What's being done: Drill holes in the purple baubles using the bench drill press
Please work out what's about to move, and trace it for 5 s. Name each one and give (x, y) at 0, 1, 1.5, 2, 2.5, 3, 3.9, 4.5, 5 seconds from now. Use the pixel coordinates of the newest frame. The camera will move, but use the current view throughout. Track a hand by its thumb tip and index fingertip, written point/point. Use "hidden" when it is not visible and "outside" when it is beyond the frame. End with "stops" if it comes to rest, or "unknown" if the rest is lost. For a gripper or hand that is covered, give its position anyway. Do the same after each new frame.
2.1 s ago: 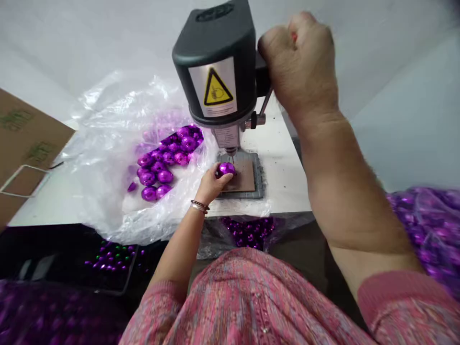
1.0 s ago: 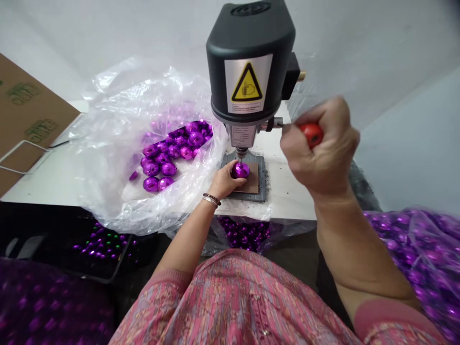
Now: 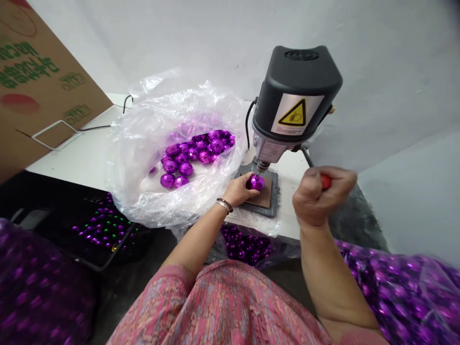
drill press lever with red knob: (324, 180) (352, 147) (354, 139) (363, 90) (363, 87) (346, 152) (316, 185) (354, 147) (349, 151)
purple bauble: (185, 169) (194, 166) (236, 178) (246, 180) (253, 182) (255, 182) (256, 182) (252, 215) hidden
purple bauble: (181, 181) (181, 181) (181, 181) (181, 181) (181, 181) (181, 181) (181, 181) (181, 181) (191, 178)
left hand: (258, 192)/(256, 173) (199, 167)/(191, 164) (237, 178)/(239, 173) (251, 184)/(246, 177) (256, 189)/(253, 173) (260, 190)/(256, 177) (258, 191)/(254, 174) (246, 223)/(257, 199) (196, 180)/(190, 173)
right hand: (313, 169)/(315, 173) (328, 138)/(335, 146) (339, 124)/(345, 139) (347, 74)/(360, 97) (350, 73)/(360, 94) (322, 140)/(337, 147) (303, 177)/(306, 179) (333, 135)/(338, 146) (326, 143)/(333, 149)

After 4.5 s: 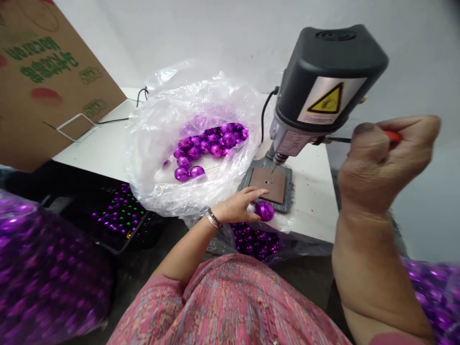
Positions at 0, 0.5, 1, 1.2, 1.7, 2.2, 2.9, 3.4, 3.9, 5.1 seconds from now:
drill press lever with red knob: (391, 138) (384, 142) (408, 96) (411, 77) (407, 74) (407, 71) (404, 69) (405, 68) (410, 74) (345, 175)
purple bauble: (196, 172) (203, 172) (247, 172) (252, 177) (252, 181) (259, 186) (260, 174) (267, 175) stops
left hand: (258, 217)/(270, 194) (208, 174)/(202, 167) (240, 164)/(246, 161) (244, 166)/(252, 167) (245, 177)/(253, 177) (263, 190)/(254, 167) (266, 180)/(259, 164) (268, 184)/(264, 165) (270, 186)/(266, 164) (271, 186)/(269, 167)
right hand: (366, 125)/(370, 138) (356, 135)/(364, 141) (380, 88)/(393, 104) (381, 71)/(396, 89) (383, 63)/(394, 83) (381, 60)/(397, 82) (385, 54)/(400, 76) (385, 50)/(409, 74) (383, 65)/(409, 83) (330, 166)/(333, 164)

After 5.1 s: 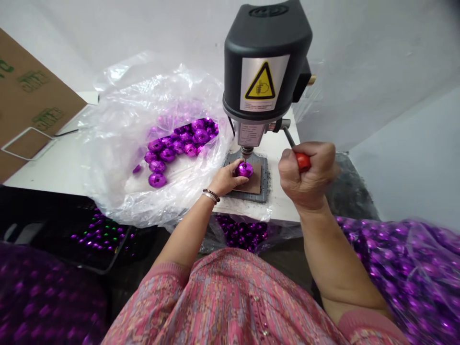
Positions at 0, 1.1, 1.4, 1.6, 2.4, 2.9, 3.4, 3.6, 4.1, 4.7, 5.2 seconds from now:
drill press lever with red knob: (302, 161) (334, 112) (330, 117) (329, 117) (339, 50) (339, 49) (342, 55) (329, 113) (304, 160) (292, 170) (338, 105)
purple bauble: (244, 170) (247, 231) hidden hidden hidden hidden hidden hidden hidden hidden hidden
purple bauble: (157, 180) (157, 180) (157, 180) (163, 174) (234, 169) (240, 168) (244, 169) (245, 171) (244, 171) (244, 170) (240, 201)
left hand: (247, 180)/(245, 160) (213, 194)/(218, 179) (161, 176)/(154, 176) (173, 176)/(163, 168) (237, 170)/(230, 160) (244, 175)/(237, 161) (248, 179)/(242, 160) (248, 179)/(243, 161) (249, 179)/(244, 162) (247, 180)/(243, 161) (238, 211)/(246, 184)
right hand: (287, 154)/(290, 152) (310, 100)/(314, 114) (307, 104)/(315, 116) (308, 103)/(315, 116) (320, 38)/(331, 61) (321, 30)/(334, 57) (317, 45)/(336, 65) (305, 99)/(318, 112) (288, 151)/(291, 151) (284, 160)/(286, 163) (312, 93)/(316, 106)

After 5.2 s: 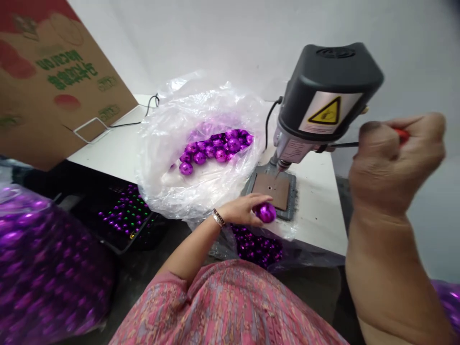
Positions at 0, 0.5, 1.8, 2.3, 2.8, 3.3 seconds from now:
drill press lever with red knob: (400, 135) (393, 144) (405, 83) (406, 88) (353, 178) (344, 185)
purple bauble: (186, 169) (186, 168) (265, 179) (271, 181) stops
left hand: (263, 221)/(274, 196) (188, 163)/(186, 168) (271, 185)/(266, 174) (275, 190)/(271, 173) stops
right hand: (370, 120)/(372, 133) (366, 129)/(368, 140) (396, 67)/(402, 89) (382, 77)/(403, 95) (337, 165)/(341, 168) (331, 175)/(335, 175)

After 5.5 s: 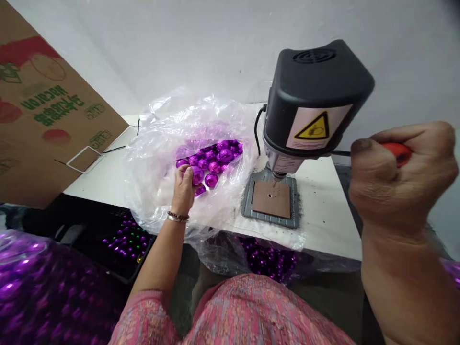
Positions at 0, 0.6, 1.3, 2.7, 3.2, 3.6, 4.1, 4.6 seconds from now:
drill press lever with red knob: (396, 152) (390, 153) (387, 160) (396, 132) (395, 135) (390, 152) (357, 191) (348, 200)
purple bauble: (194, 175) (245, 199) (160, 211) hidden hidden hidden hidden hidden
purple bauble: (199, 191) (199, 191) (199, 191) hidden (270, 191) stops
left hand: (191, 166)/(192, 164) (234, 190)/(251, 196) (149, 216)/(165, 204) unknown
right hand: (355, 141)/(365, 148) (357, 141)/(367, 148) (351, 150)/(362, 154) (362, 119)/(379, 133) (367, 124)/(386, 135) (358, 141)/(372, 151) (334, 179)/(337, 179) (328, 189)/(334, 188)

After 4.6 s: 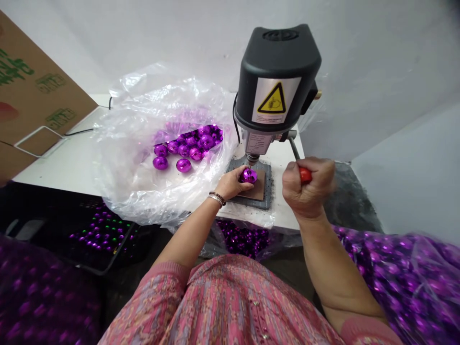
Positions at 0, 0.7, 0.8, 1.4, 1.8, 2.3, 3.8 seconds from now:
drill press lever with red knob: (304, 175) (342, 123) (340, 125) (335, 131) (342, 105) (340, 104) (307, 171)
purple bauble: (249, 176) (247, 214) (247, 214) hidden hidden hidden hidden
purple bauble: (184, 165) (184, 165) (184, 165) (186, 158) (237, 178) (245, 175) (249, 176)
left hand: (252, 186)/(249, 167) (233, 193)/(236, 177) (204, 168)/(206, 160) (187, 161)/(187, 148) (240, 185)/(233, 172) (245, 182)/(243, 167) (251, 185)/(250, 172)
right hand: (290, 167)/(294, 166) (316, 116)/(322, 125) (315, 118)/(322, 126) (312, 122)/(319, 129) (317, 99)/(331, 110) (316, 99)/(332, 108) (293, 162)/(296, 162)

